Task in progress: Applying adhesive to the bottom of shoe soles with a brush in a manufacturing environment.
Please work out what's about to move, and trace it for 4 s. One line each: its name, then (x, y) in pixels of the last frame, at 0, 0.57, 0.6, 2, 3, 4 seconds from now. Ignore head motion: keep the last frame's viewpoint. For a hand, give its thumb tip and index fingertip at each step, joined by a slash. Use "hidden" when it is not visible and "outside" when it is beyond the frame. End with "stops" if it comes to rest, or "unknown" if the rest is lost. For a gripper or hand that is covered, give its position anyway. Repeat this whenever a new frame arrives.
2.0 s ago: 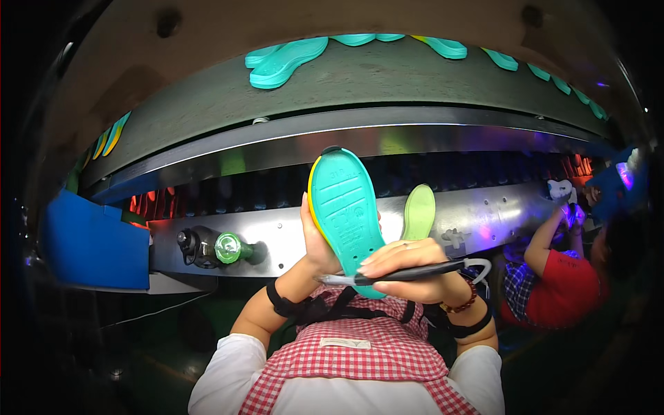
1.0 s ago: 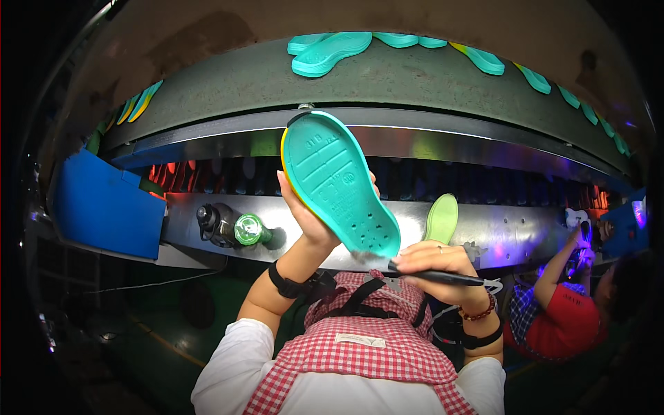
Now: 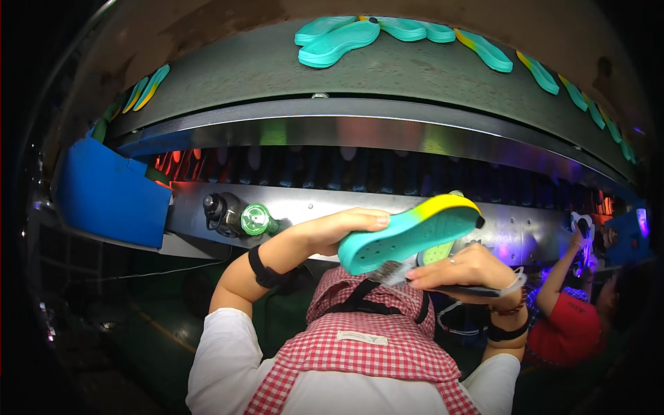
black-handled glue brush: (436, 283) (442, 287) (440, 292) (416, 232) (415, 272) (413, 258)
teal and yellow shoe sole: (409, 232) (380, 217) (368, 218) (363, 167) (410, 208) (384, 215)
left hand: (384, 219)/(402, 230) (325, 174)/(368, 196) (315, 167)/(362, 191) (314, 184)/(370, 164) (375, 195)/(404, 203) (357, 206)/(385, 207)
right hand: (436, 290)/(422, 286) (437, 290)/(432, 279) (437, 299)/(432, 287) (414, 239)/(409, 225) (415, 280)/(400, 270) (414, 268)/(399, 253)

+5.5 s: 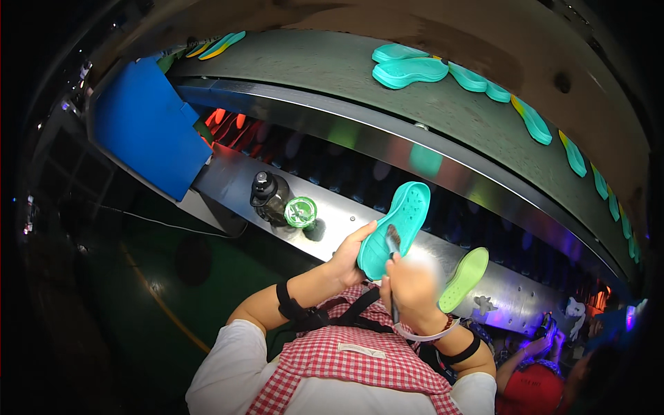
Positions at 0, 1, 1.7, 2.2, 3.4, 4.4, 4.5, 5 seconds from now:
black-handled glue brush: (394, 265) (469, 269) (462, 245) (436, 236) (455, 274) (469, 278) (468, 277) (459, 307)
teal and yellow shoe sole: (397, 52) hidden (317, 118) (393, 244) (419, 240) (417, 203) (420, 201) (461, 252)
left hand: (374, 221)/(398, 226) (335, 71)/(332, 59) (295, 134)/(299, 120) (355, 211)/(409, 222) (387, 202)/(439, 214) (367, 184)/(438, 190) (376, 191)/(438, 197) (438, 238)/(451, 248)
right hand: (391, 276)/(396, 261) (494, 274)/(475, 262) (463, 252)/(468, 236) (435, 240)/(434, 227) (446, 281)/(447, 266) (463, 291)/(466, 278) (465, 286)/(466, 274) (455, 312)/(451, 304)

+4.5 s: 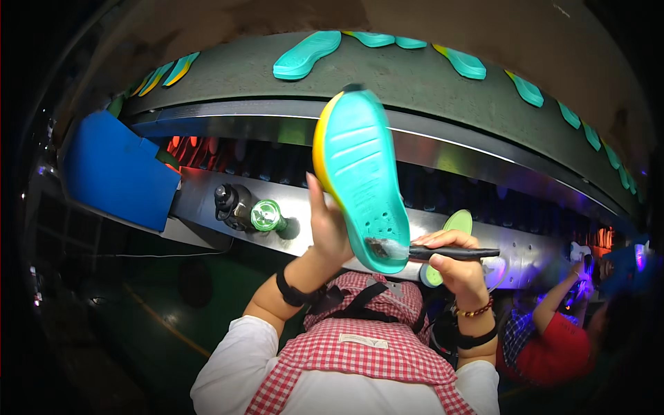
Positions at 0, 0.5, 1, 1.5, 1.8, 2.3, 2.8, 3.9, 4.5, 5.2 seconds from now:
black-handled glue brush: (431, 252) (425, 287) (438, 279) (438, 297) (412, 259) (417, 298) (430, 252) (422, 290) (455, 283) (462, 233)
teal and yellow shoe sole: (361, 179) (422, 224) (402, 239) (358, 218) (373, 226) (359, 213) (378, 177) (420, 231) (409, 243) (411, 242)
left hand: (304, 182)/(379, 171) (385, 216)/(409, 222) (366, 225)/(394, 229) (315, 183)/(369, 189) (330, 190)/(391, 198) (304, 186)/(372, 169) (327, 191)/(387, 178) (395, 213)/(417, 219) (397, 231)/(410, 235) (391, 240)/(413, 237)
right hand: (428, 263)/(427, 249) (423, 292)/(414, 285) (443, 291)/(433, 284) (429, 297)/(429, 283) (404, 266)/(404, 255) (406, 293)/(407, 280) (429, 263)/(428, 249) (425, 301)/(410, 294) (453, 291)/(440, 283) (455, 238)/(454, 227)

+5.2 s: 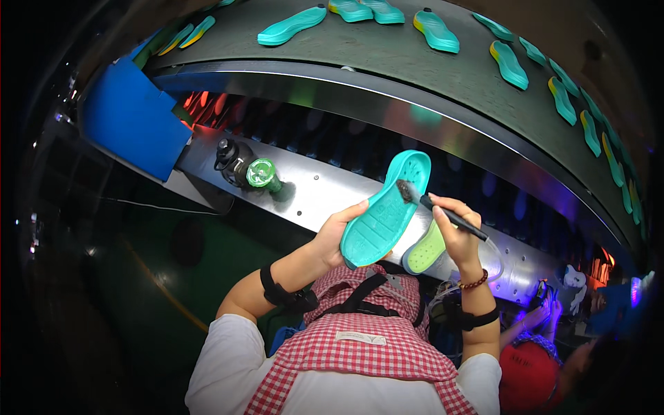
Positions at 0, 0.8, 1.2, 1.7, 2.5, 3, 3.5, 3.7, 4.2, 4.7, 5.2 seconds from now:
black-handled glue brush: (440, 210) (335, 213) (396, 172) (411, 192) (388, 180) (388, 170) (408, 182) (399, 199) (389, 239) (400, 202) (395, 255)
teal and yellow shoe sole: (386, 210) (294, 190) (221, 60) hidden hidden hidden hidden hidden hidden hidden hidden
teal and yellow shoe sole: (292, 26) (292, 26) (292, 26) (276, 42) (328, 173) (369, 194) (366, 193) (362, 182) (328, 134) (371, 118) (403, 178)
left hand: (365, 202)/(390, 206) (269, 189)/(297, 189) (188, 78)/(222, 60) (277, 49)/(272, 48) (306, 170)/(350, 177) (340, 165)/(381, 166) (337, 153)/(383, 165) (334, 147)/(383, 159) (278, 122)/(351, 113) (323, 129)/(382, 134) (366, 165)/(389, 185)
right hand: (432, 213)/(432, 202) (343, 203)/(331, 204) (436, 165)/(409, 163) (415, 200)/(418, 184) (394, 182)/(394, 171) (377, 170)/(380, 161) (391, 192)/(391, 179) (387, 207)/(387, 188) (383, 236)/(382, 220) (396, 216)/(395, 199) (390, 262)/(382, 247)

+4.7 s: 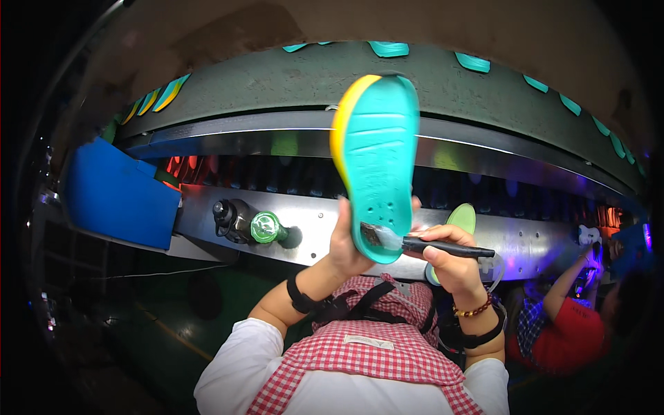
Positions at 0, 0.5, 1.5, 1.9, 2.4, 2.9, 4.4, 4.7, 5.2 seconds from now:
black-handled glue brush: (425, 245) (432, 297) (439, 278) (430, 311) (479, 274) (500, 287) (492, 295) (495, 296) (499, 281)
teal and yellow shoe sole: (377, 166) (421, 220) (386, 233) (399, 227) (440, 223) (494, 218) (503, 255) (494, 262) (483, 242)
left hand: (327, 188)/(389, 176) (381, 214)/(407, 224) (346, 192)/(409, 201) (351, 199)/(412, 203) (376, 189)/(440, 183) (413, 181)/(479, 185) (471, 232)/(478, 247) (468, 240)/(470, 253) (458, 224)/(464, 232)
right hand: (425, 260)/(420, 244) (429, 303)/(420, 295) (437, 286)/(435, 270) (422, 309)/(421, 303) (467, 277)/(470, 261) (491, 298)/(491, 283) (487, 302)/(481, 295) (494, 302)/(486, 296) (495, 287)/(489, 279)

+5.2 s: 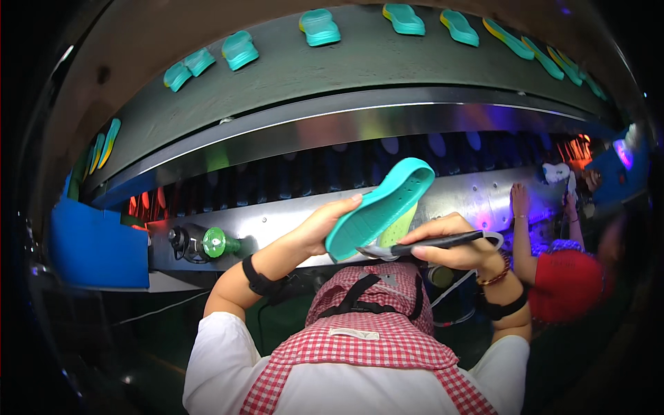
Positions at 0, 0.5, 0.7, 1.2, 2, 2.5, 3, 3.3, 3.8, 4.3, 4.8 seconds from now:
black-handled glue brush: (420, 246) (395, 204) (391, 204) (416, 204) (401, 238) (394, 239) (399, 194) (344, 211) (350, 173) (357, 193) (366, 222)
teal and yellow shoe sole: (380, 209) (378, 202) (377, 210) (373, 203) (372, 201) (365, 199) (350, 211) (322, 214) (232, 214) hidden hidden
left hand: (361, 196)/(380, 203) (363, 201)/(381, 206) (362, 206)/(378, 206) (351, 195)/(375, 201) (342, 194)/(376, 202) (332, 194)/(369, 200) (325, 204)/(357, 206) (303, 206)/(329, 205) (207, 224)/(234, 215) (109, 151)/(123, 141) (157, 107)/(154, 117)
right hand: (416, 253)/(409, 246) (378, 208)/(381, 214) (378, 205)/(387, 215) (410, 198)/(408, 205) (395, 243)/(389, 231) (389, 242)/(384, 232) (394, 196)/(393, 187) (339, 214)/(338, 202) (381, 171)/(360, 161) (387, 181)/(363, 178) (400, 215)/(373, 212)

